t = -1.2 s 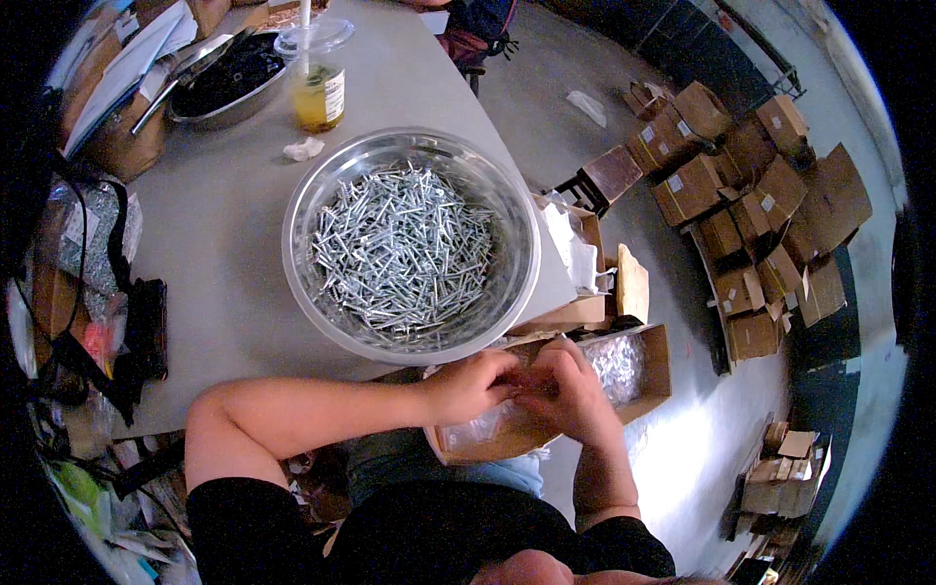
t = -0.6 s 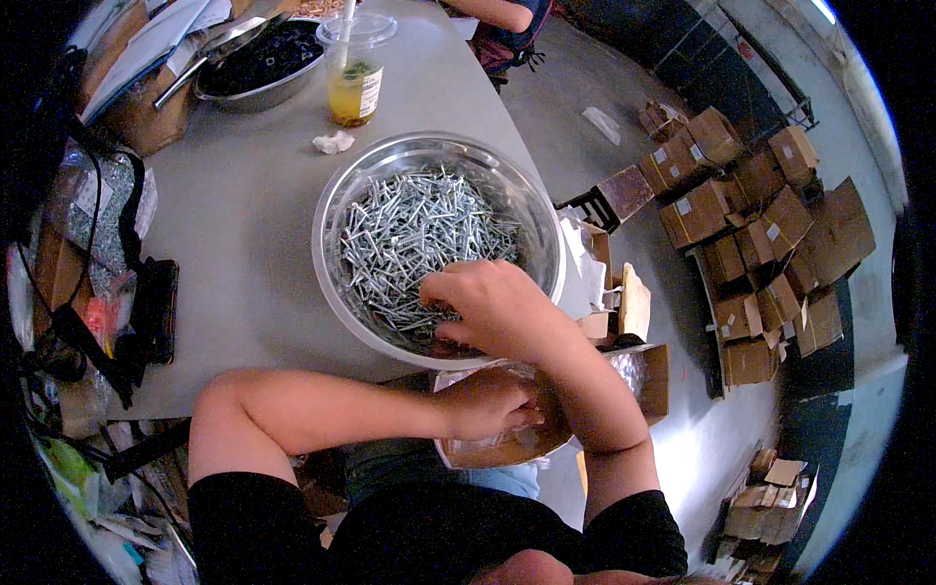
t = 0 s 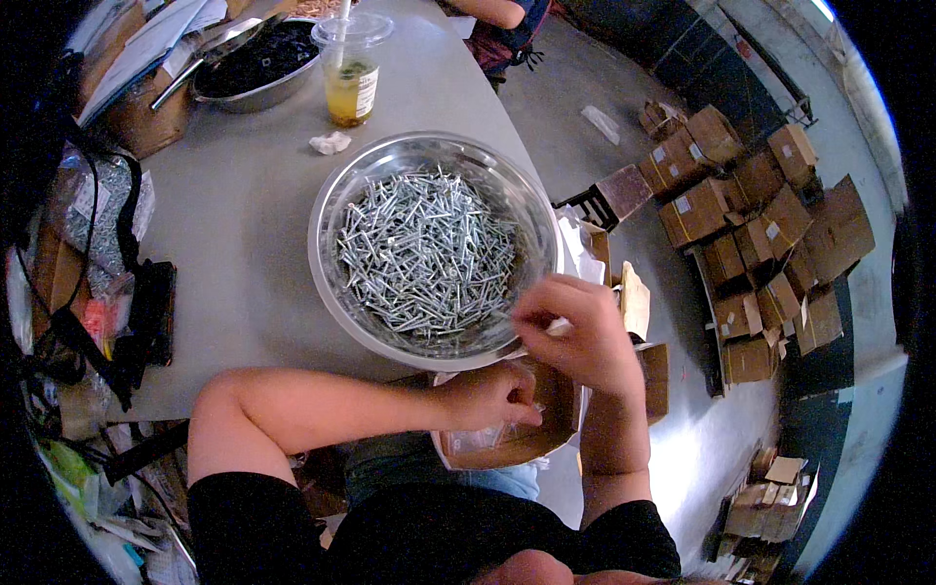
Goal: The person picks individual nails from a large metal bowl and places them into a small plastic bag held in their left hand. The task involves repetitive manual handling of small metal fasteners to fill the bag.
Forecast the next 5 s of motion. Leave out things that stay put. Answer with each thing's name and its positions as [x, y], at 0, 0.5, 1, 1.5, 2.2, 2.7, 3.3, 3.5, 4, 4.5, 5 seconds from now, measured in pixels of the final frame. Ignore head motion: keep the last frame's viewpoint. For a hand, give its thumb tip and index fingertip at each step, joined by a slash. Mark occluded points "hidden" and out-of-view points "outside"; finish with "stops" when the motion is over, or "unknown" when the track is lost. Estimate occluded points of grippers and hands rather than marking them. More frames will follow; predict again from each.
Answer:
small clear plastic bag: [510, 420] [522, 409] [523, 407] [519, 414] [527, 399] [522, 401] hidden hidden hidden hidden hidden
small clear plastic bag: hidden hidden hidden hidden hidden hidden hidden [519, 396] [517, 398] [514, 416] [518, 414]
pinch of silver nails: [505, 316] [549, 401] [527, 408] [519, 414] [527, 401] [515, 401] hidden hidden hidden hidden hidden
left hand: [537, 421]/[523, 413] [537, 432]/[528, 415] [532, 441]/[519, 417] [526, 451]/[523, 425] [547, 423]/[537, 398] [533, 402]/[532, 394] [530, 398]/[537, 379] [526, 405]/[533, 384] [527, 401]/[527, 390] [533, 401]/[539, 391] [537, 409]/[537, 399]
right hand: [529, 328]/[526, 315] [566, 411]/[570, 402] [545, 428]/[540, 410] [543, 448]/[530, 432] [538, 419]/[544, 404] [552, 405]/[553, 399] [527, 385]/[531, 364] [525, 388]/[529, 376] [555, 381]/[570, 364] [445, 321]/[436, 289] [445, 305]/[439, 293]

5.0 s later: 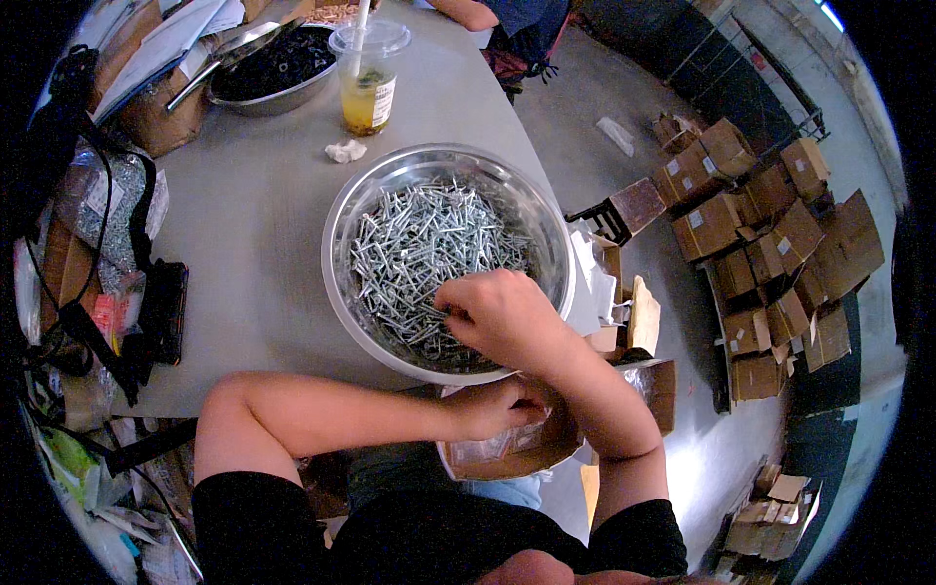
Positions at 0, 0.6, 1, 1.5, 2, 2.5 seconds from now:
small clear plastic bag: [524, 427] [514, 430] [529, 408] [522, 426] [541, 406] [534, 412]
pinch of silver nails: hidden [441, 320] [539, 388] [524, 425] [538, 408] [526, 408]
left hand: [542, 423]/[543, 413] [543, 434]/[539, 423] [552, 448]/[534, 430] [534, 466]/[533, 435] [553, 440]/[554, 384] [543, 414]/[541, 405]
right hand: [455, 318]/[450, 306] [457, 324]/[455, 313] [557, 389]/[559, 378] [538, 439]/[539, 427] [554, 418]/[561, 407] [555, 419]/[564, 412]

